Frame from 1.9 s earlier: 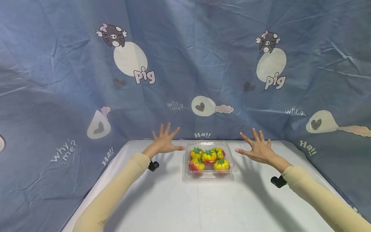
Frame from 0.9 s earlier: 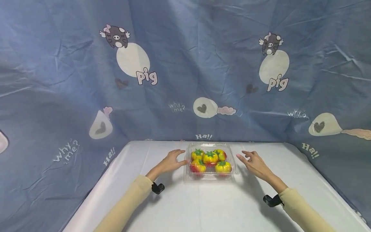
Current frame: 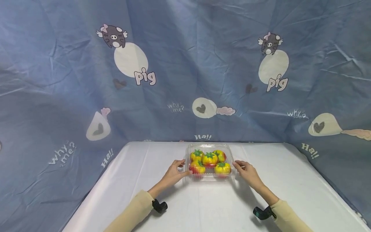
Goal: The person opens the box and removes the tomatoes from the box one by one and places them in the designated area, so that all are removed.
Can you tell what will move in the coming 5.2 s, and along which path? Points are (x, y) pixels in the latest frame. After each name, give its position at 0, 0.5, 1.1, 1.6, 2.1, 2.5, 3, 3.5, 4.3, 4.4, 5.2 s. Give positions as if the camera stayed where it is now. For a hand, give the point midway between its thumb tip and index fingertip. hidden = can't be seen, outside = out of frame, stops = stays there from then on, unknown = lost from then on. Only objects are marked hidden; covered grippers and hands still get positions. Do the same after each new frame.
left hand: (185, 166) (185, 167) (187, 164) (189, 168) (188, 168) (187, 167) (190, 165) (189, 163) (185, 158) (185, 157) (184, 150)
right hand: (230, 162) (231, 163) (231, 164) (232, 168) (233, 170) (233, 170) (234, 170) (233, 166) (234, 156) (235, 155) (236, 152)

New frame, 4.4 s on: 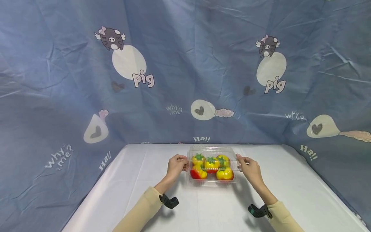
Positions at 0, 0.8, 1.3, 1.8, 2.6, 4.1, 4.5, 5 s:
left hand: (184, 159) (182, 152) (181, 156) (182, 162) (183, 166) stops
right hand: (234, 157) (235, 154) (234, 157) (234, 158) (236, 159) (217, 158) (213, 159) (212, 161)

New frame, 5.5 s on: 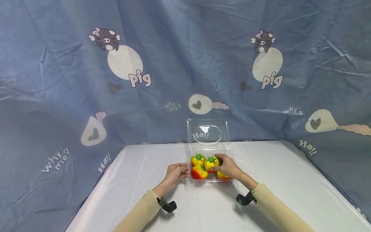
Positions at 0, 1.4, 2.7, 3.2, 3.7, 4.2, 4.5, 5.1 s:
yellow-red tomato: (212, 164) (212, 163) (227, 150) (239, 147) (246, 147) (250, 148) (252, 150) (251, 152)
right hand: (209, 162) (209, 161) (224, 149) (236, 145) (243, 145) (246, 147) (249, 149) (249, 151)

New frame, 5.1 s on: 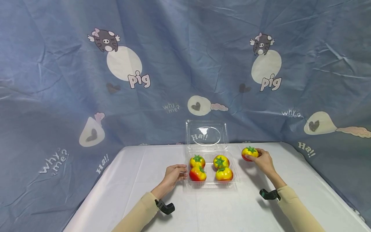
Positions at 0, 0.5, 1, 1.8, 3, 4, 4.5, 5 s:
right hand: (247, 152) (245, 154) (244, 158) (245, 157) (248, 155) (249, 148) (241, 149) (233, 153)

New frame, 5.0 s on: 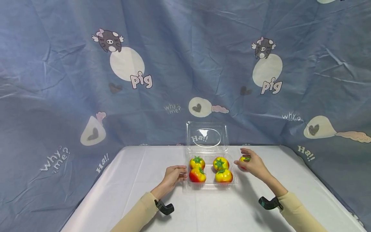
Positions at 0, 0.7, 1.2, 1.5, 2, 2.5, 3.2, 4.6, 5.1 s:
yellow-red tomato: (224, 176) (224, 176) (224, 176) (224, 176) (220, 176) (217, 176) (216, 176) (219, 173) (222, 170)
right hand: (234, 155) (227, 164) (224, 169) (223, 172) (219, 176) (216, 177) (213, 176) (217, 172) (220, 168)

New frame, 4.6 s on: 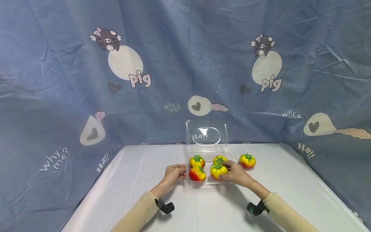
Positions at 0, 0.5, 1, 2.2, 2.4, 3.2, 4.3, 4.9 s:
yellow-red tomato: (219, 171) (222, 168) (226, 166) (250, 153) (253, 152) (261, 153) (266, 158) (265, 160)
right hand: (216, 170) (219, 167) (223, 164) (247, 152) (249, 151) (258, 152) (263, 157) (263, 160)

